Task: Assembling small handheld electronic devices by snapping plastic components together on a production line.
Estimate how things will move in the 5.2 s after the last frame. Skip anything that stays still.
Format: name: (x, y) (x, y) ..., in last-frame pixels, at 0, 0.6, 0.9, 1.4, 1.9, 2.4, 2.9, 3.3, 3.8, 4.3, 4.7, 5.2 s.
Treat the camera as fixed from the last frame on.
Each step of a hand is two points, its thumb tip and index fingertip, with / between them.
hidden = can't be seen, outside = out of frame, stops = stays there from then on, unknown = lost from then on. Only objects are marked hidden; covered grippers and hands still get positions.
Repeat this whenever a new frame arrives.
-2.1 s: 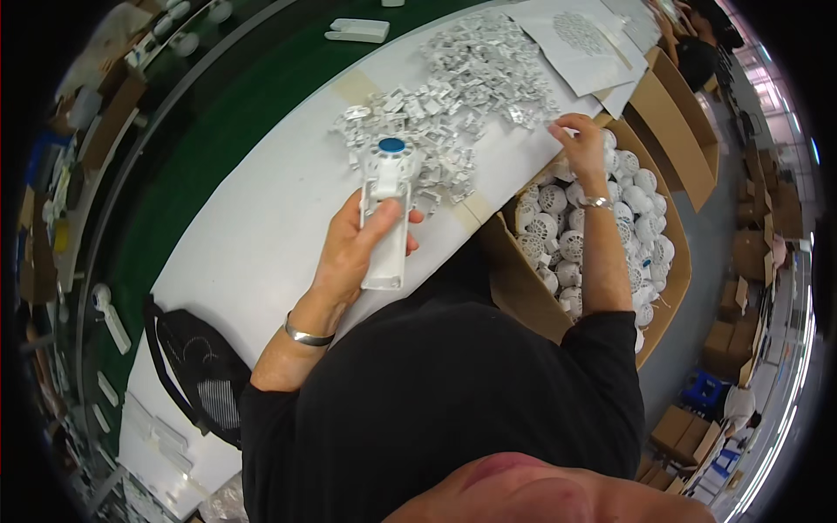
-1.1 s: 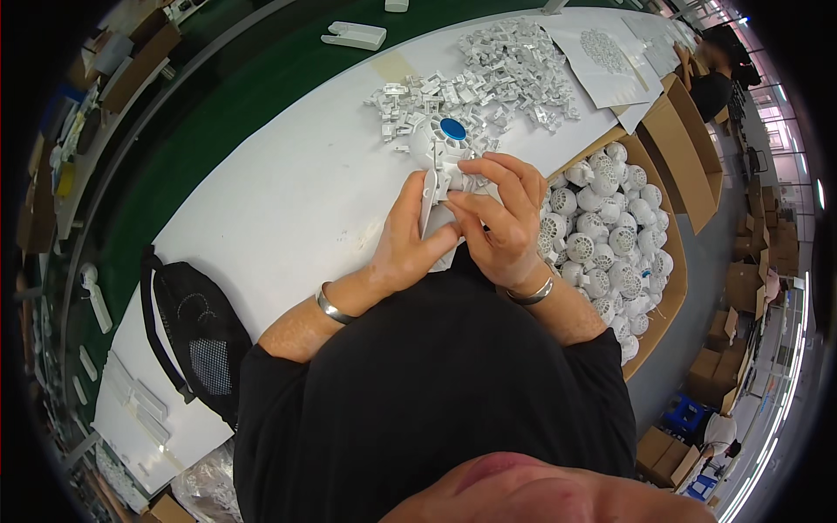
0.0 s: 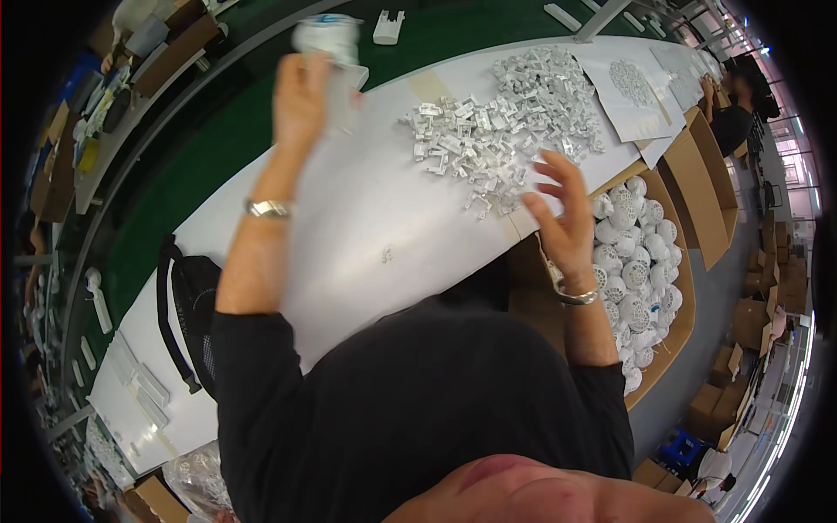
white handheld fan with blue center: (333, 68) (200, 138) (158, 224) stops
white plastic fan handle shell: (388, 27) (388, 27) (388, 27) (355, 21) (502, 180) (507, 245) (497, 262) (485, 268) (516, 261) (466, 188) (476, 193) (458, 183)
round white fan head with blue center: hidden hidden (636, 257) (648, 270) (605, 192) (561, 194) (532, 195) (527, 205) (551, 218) (456, 134) (475, 138) (453, 132)
small white plastic clip: hidden hidden hidden hidden hidden hidden hidden hidden hidden hidden (500, 192) (474, 210)
left hand: (324, 61)/(321, 67) (190, 136)/(189, 155) (293, 46)/(267, 62) (344, 53)/(313, 54) (502, 192)/(459, 159) (517, 259)/(496, 233) (516, 255)/(514, 232) (503, 245)/(498, 238) (541, 252)/(536, 253) (456, 161)/(456, 171) (474, 160)/(474, 171) (455, 150)/(457, 157)
right hand: (529, 197)/(543, 157) (625, 256)/(640, 251) (618, 272)/(633, 258) (640, 269)/(659, 260) (636, 199)/(603, 166) (587, 196)/(568, 165) (554, 192)/(533, 172) (488, 273)/(504, 217) (547, 203)/(545, 199) (555, 145)/(551, 135) (520, 213)/(508, 197) (478, 232)/(473, 216)

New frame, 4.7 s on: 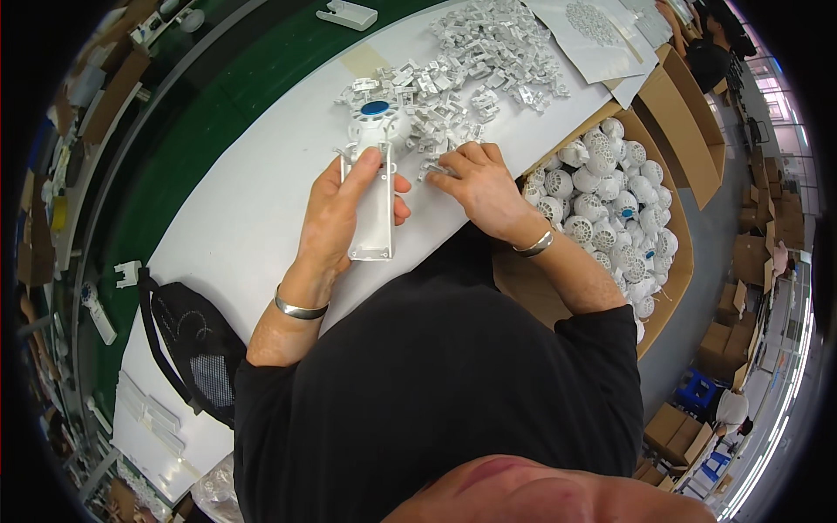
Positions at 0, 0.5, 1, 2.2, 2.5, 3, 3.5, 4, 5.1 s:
white plastic fan handle shell: (371, 209) (359, 195) (370, 184) (398, 204) (397, 196) (295, 64) (237, 100) (111, 261) (111, 261)
round white fan head with blue center: (378, 122) (352, 119) (353, 113) (384, 128) (382, 122) (277, 26) (228, 60) (100, 227) (100, 227)
small white plastic clip: (429, 169) (402, 196) (426, 175) (390, 165) (388, 165) hidden hidden hidden hidden
white plastic fan handle shell: hidden hidden hidden hidden (302, 11) (302, 11) (302, 11) (267, 35) (411, 154)
round white fan head with blue center: hidden hidden hidden hidden hidden hidden hidden (501, 215) (515, 183)
left hand: (376, 153)/(385, 160) (354, 143)/(365, 145) (392, 168)/(377, 144) (392, 178)/(395, 166) (385, 174)/(385, 164) (281, 41)/(275, 50) (216, 78)/(205, 90) (281, 37)/(244, 63) (414, 176)/(396, 144)
right hand: (456, 189)/(439, 174) (410, 219)/(402, 202) (438, 187)/(431, 178) (421, 184)/(421, 162) (398, 176)/(394, 154) (510, 158)/(519, 130) (504, 217)/(509, 196) (491, 244)/(486, 222) (537, 189)/(513, 150)

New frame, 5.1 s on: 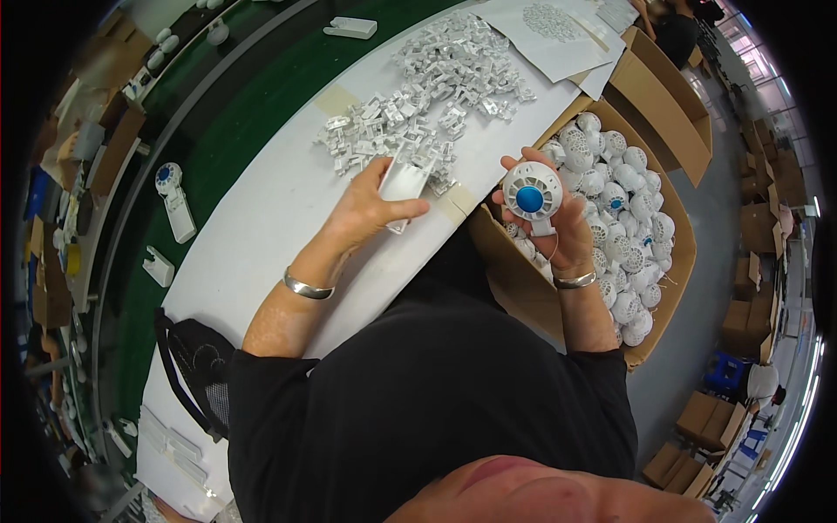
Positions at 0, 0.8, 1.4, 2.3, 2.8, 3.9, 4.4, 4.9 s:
white plastic fan handle shell: (405, 186) (436, 228) (437, 241) (416, 244) (419, 257) (399, 255) (399, 233) (409, 222)
round white fan head with blue center: (532, 192) (477, 157) (452, 167) (432, 170) (436, 175) (480, 108) hidden hidden
left hand: (422, 204)/(400, 171) (458, 219)/(447, 196) (454, 210)/(457, 201) (437, 211)/(435, 203) (440, 228)/(439, 212) (430, 220)/(434, 216) (427, 199)/(430, 198) (434, 199)/(440, 200)
right hand: (557, 195)/(523, 155) (489, 162)/(478, 124) (466, 164)/(444, 147) (448, 249)/(443, 228) (461, 235)/(455, 218) (507, 117)/(469, 65) unknown

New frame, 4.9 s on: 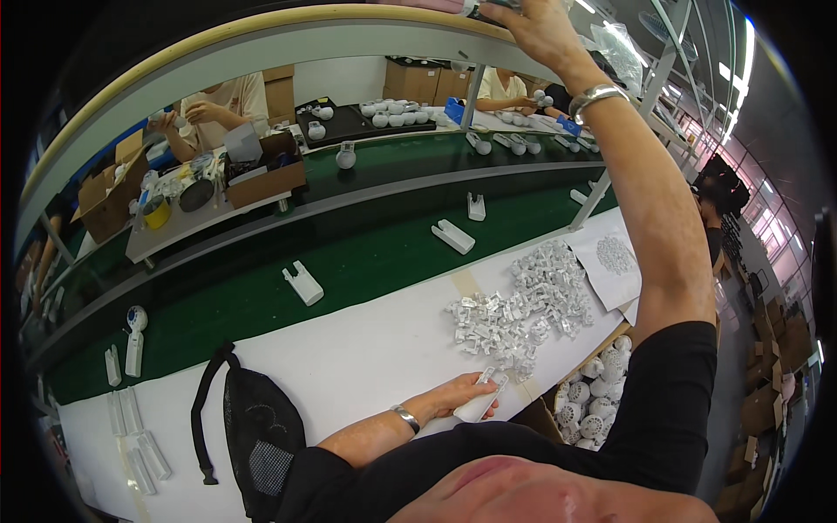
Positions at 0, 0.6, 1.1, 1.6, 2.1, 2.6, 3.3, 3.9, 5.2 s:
white plastic fan handle shell: (480, 396) (481, 397) (486, 405) (474, 399) (467, 398) (463, 397) (470, 399) (471, 396) (483, 412)
round white fan head with blue center: hidden hidden hidden hidden (656, 387) (640, 374) (604, 323) (535, 339) (521, 360)
left hand: (496, 387)/(496, 391) (501, 387)/(502, 390) (503, 396)/(504, 398) (489, 386)/(487, 388) (479, 382)/(479, 390) (474, 381)/(474, 387) (485, 383)/(481, 385) (487, 377)/(484, 384) (507, 394)/(500, 401)
right hand: (497, 18)/outside (485, 16)/outside (486, 3)/(480, 7) (678, 241)/(676, 228) (639, 401)/(638, 389) (632, 399)/(628, 379) (614, 328)/(607, 310) (545, 340)/(534, 330) (518, 367)/(522, 350)

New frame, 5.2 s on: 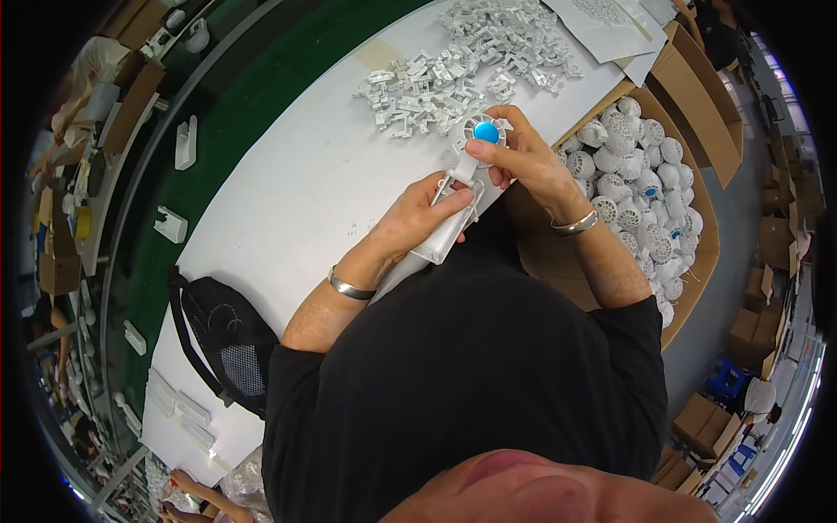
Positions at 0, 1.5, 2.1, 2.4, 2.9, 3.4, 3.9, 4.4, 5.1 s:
white plastic fan handle shell: (446, 221) (450, 216) (461, 247) (462, 230) (354, 168) (371, 169) (400, 179) (399, 172) (432, 186)
round white fan head with blue center: (479, 139) (465, 145) (476, 156) (476, 156) (339, 95) (359, 94) (389, 103) (375, 101) (407, 112)
small white plastic clip: hidden hidden hidden hidden (493, 151) (492, 152) (490, 153) (462, 196) (427, 151)
left hand: (471, 191)/(468, 199) (466, 175)/(473, 183) (471, 218)/(473, 217) (486, 213)/(482, 213) (348, 120)/(356, 123) (366, 124)/(373, 128) (409, 140)/(408, 137) (424, 154)/(405, 132) (455, 183)/(435, 150)
right hand: (474, 150)/(483, 123) (494, 159)/(490, 148) (458, 212)/(453, 208) (461, 161)/(457, 155) (566, 125)/(564, 118) (513, 146)/(507, 138) (499, 164)/(488, 150) (489, 196)/(474, 191) (445, 157)/(435, 154)

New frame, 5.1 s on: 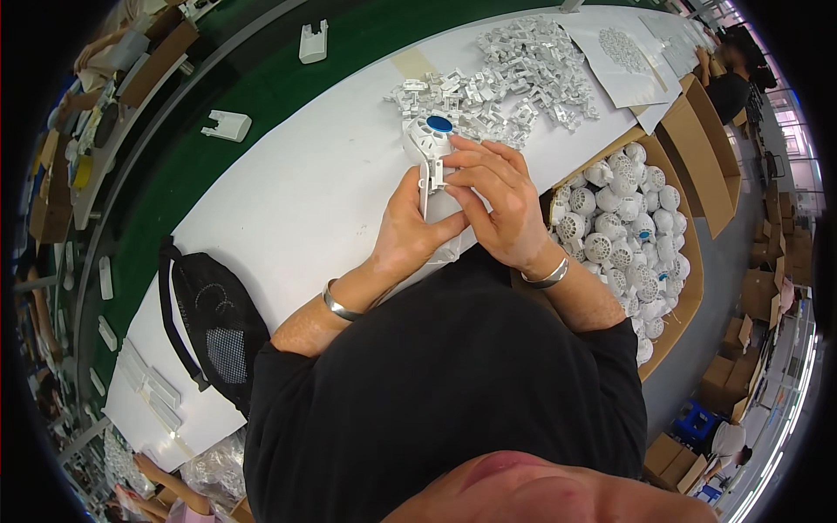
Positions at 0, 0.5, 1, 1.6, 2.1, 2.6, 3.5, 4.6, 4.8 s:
white plastic fan handle shell: (442, 218) (440, 213) (440, 215) (446, 213) (430, 199) (422, 199) (278, 89) (220, 128) (220, 128)
round white fan head with blue center: (430, 137) (426, 134) (422, 137) (440, 138) (431, 124) (419, 128) (273, 49) (218, 87) (218, 87)
white plastic fan handle shell: (313, 43) (313, 43) (313, 43) (313, 43) (313, 43) (313, 43) (313, 43) (131, 218) (126, 224)
left hand: (467, 220)/(450, 178) (461, 222)/(445, 177) (448, 207)/(444, 176) (439, 189)/(445, 185) (431, 166)/(439, 167) (434, 178)/(432, 172) (272, 64)/(271, 68) (172, 199)/(155, 209) (164, 205)/(149, 218)
right hand: (462, 192)/(453, 190) (456, 196)/(452, 191) (454, 196)/(450, 192) (455, 196)/(455, 176) (454, 162)/(451, 150) (431, 170)/(420, 163) (506, 205)/(504, 200) (438, 202)/(435, 195) (437, 203)/(434, 197)

